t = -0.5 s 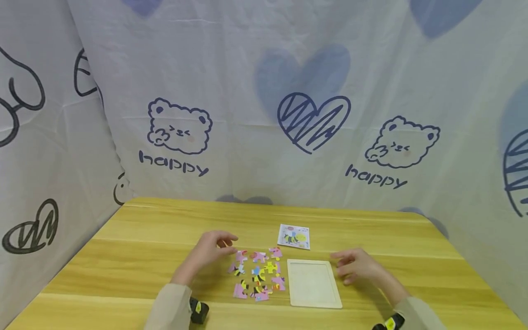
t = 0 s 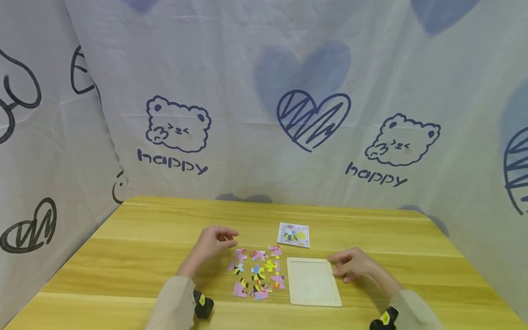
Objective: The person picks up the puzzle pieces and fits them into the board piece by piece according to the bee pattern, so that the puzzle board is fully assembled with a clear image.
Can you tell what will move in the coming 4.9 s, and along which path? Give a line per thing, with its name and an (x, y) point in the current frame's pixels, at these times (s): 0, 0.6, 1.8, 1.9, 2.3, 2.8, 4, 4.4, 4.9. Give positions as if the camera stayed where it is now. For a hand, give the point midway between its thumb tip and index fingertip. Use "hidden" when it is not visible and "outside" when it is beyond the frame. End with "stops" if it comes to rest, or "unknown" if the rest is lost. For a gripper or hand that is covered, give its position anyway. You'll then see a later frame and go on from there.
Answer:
pink corner puzzle piece with red patch: (241, 254) (241, 254) (240, 253) (240, 253) (240, 253) (240, 251) (258, 248) (271, 248) (286, 254)
left hand: (237, 235) (240, 237) (240, 247) (240, 248) (239, 248) (237, 243) (256, 236) (266, 238) (282, 244)

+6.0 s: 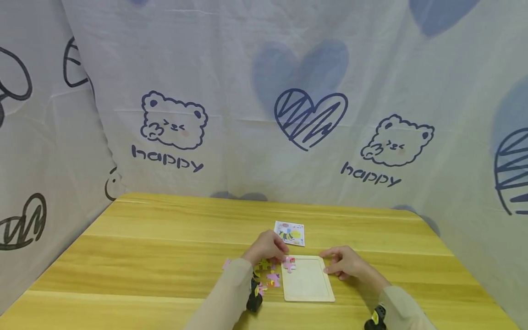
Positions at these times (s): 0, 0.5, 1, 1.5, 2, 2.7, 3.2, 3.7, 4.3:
left hand: (283, 252) (281, 256) (282, 257) (282, 258) (282, 258) (281, 259) (278, 249) (266, 241) (253, 238)

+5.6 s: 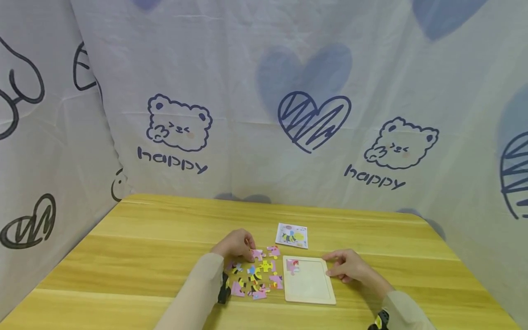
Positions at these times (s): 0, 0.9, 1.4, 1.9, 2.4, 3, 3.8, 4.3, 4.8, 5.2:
pink edge puzzle piece: (257, 254) (260, 246) (269, 246) (281, 247) (291, 251) (300, 258) (303, 263) stops
left hand: (252, 250) (255, 237) (263, 237) (275, 238) (285, 242) (293, 248) (296, 252) (297, 254) (296, 257) (298, 260)

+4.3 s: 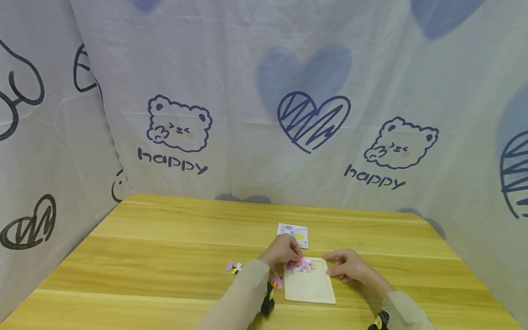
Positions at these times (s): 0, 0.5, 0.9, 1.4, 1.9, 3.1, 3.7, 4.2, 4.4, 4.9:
left hand: (297, 254) (296, 257) (298, 260) (298, 260) (297, 260) (296, 261) (296, 262) (296, 259) (293, 252) (281, 245)

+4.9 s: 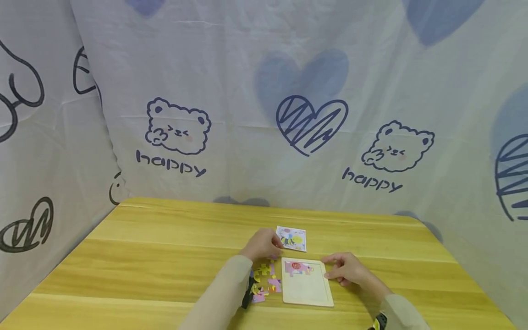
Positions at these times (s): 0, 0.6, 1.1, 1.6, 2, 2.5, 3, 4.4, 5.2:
pink corner puzzle piece with yellow tab: hidden (273, 255) (273, 255) (272, 253) (273, 253) (283, 252) (297, 256) (315, 266) (316, 266)
left hand: (280, 247) (273, 248) (271, 250) (270, 248) (270, 244) (279, 242) (293, 245) (308, 254) (308, 261)

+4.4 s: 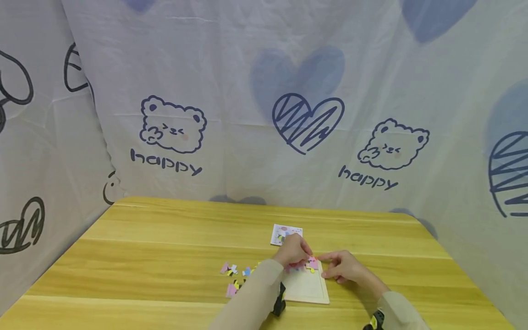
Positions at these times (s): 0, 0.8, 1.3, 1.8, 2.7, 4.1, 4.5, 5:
left hand: (305, 252) (304, 260) stops

